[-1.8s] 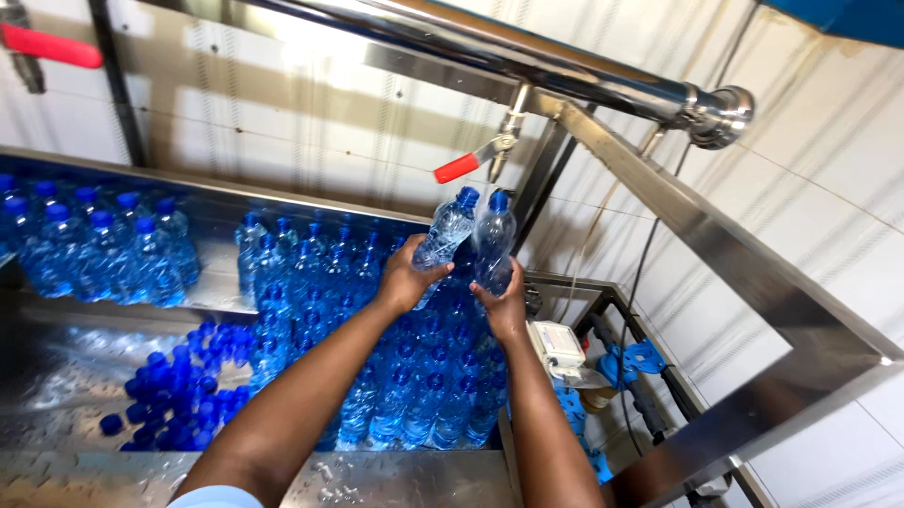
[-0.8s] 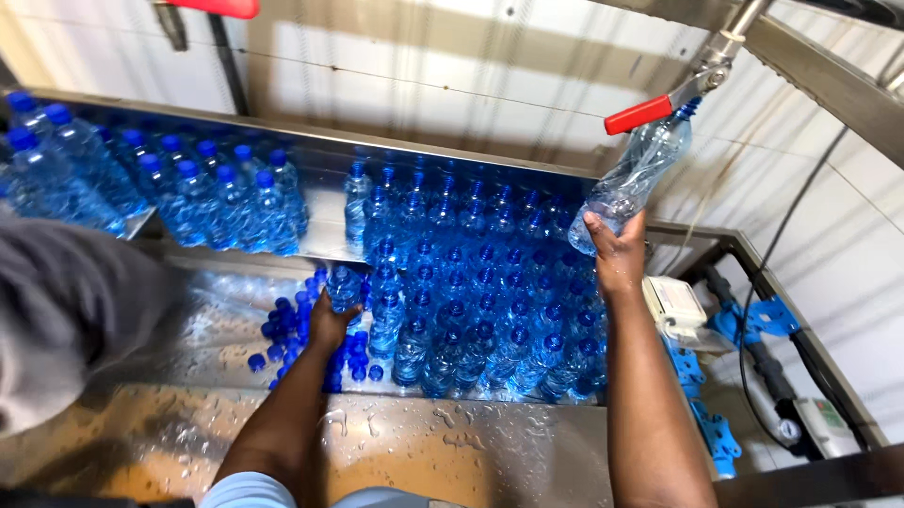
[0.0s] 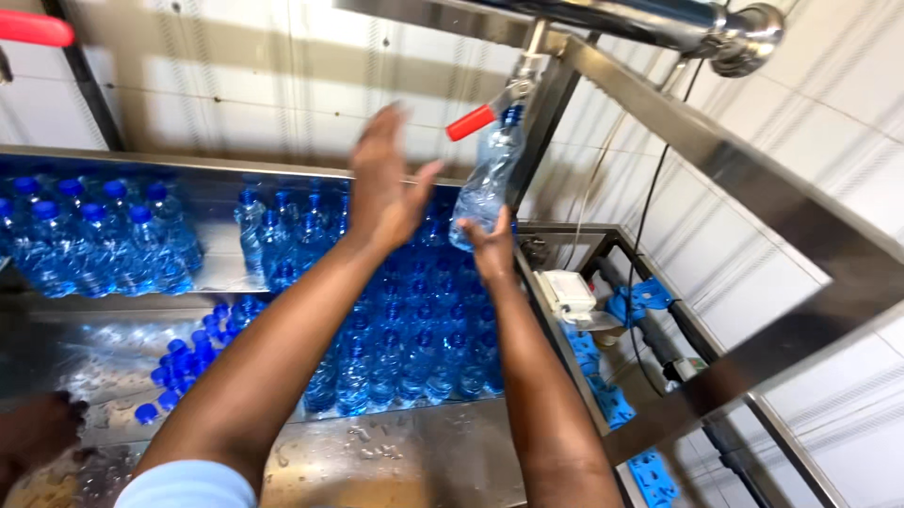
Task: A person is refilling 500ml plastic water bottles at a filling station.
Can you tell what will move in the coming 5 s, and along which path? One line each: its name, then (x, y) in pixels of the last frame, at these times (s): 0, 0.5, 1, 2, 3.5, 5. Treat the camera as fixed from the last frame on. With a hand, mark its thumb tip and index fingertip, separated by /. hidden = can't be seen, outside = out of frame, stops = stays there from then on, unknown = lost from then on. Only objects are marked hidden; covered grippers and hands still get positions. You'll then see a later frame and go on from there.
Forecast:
clear blue plastic bottle: (489, 181) (485, 177) (485, 179) (482, 173) (470, 401) (457, 425)
red tap lever: (470, 123) (502, 127) (508, 133) (501, 132) hidden hidden
left hand: (445, 162)/(406, 112) (498, 144)/(477, 133) (501, 137)/(476, 137) (496, 140)/(471, 133) (550, 362)/(533, 347) (539, 395)/(526, 374)
right hand: (448, 213)/(487, 199) (443, 219)/(481, 190) (445, 222)/(481, 189) (444, 221)/(482, 187) (444, 437)/(472, 377) (434, 464)/(458, 406)

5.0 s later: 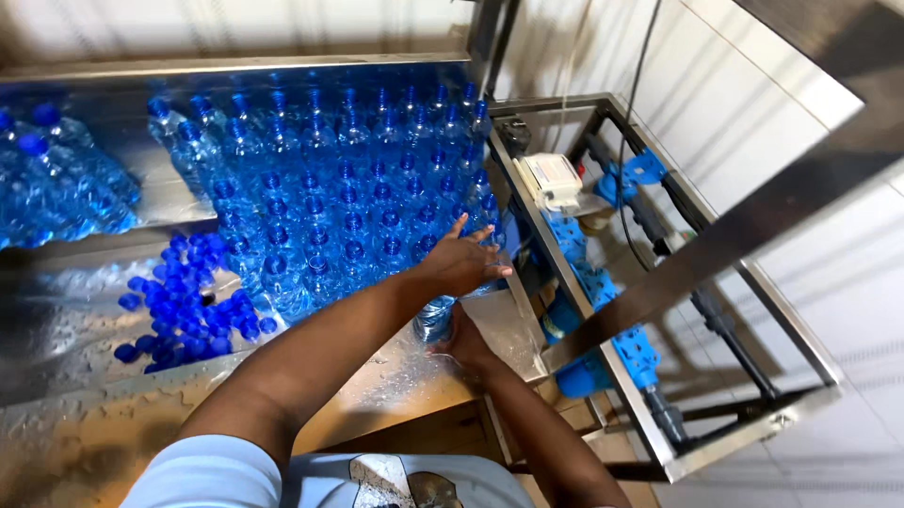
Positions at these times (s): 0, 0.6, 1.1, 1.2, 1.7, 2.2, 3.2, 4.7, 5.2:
clear blue plastic bottle: (434, 315) (439, 308) (438, 305) (437, 303) (438, 292) (464, 110) (406, 91) (304, 302) (252, 312)
left hand: (509, 275)/(498, 258) (507, 264)/(497, 250) (511, 262)/(504, 253) (511, 270)/(503, 255) (505, 247)/(499, 251) outside outside (281, 314)/(297, 274) (261, 337)/(241, 273)
right hand: (416, 352)/(436, 297) (416, 337)/(440, 314) (412, 339)/(451, 288) (407, 334)/(450, 288) (404, 323)/(441, 282) (424, 169)/(466, 125) (373, 154)/(411, 104) (287, 344)/(304, 298) (306, 362)/(302, 313)

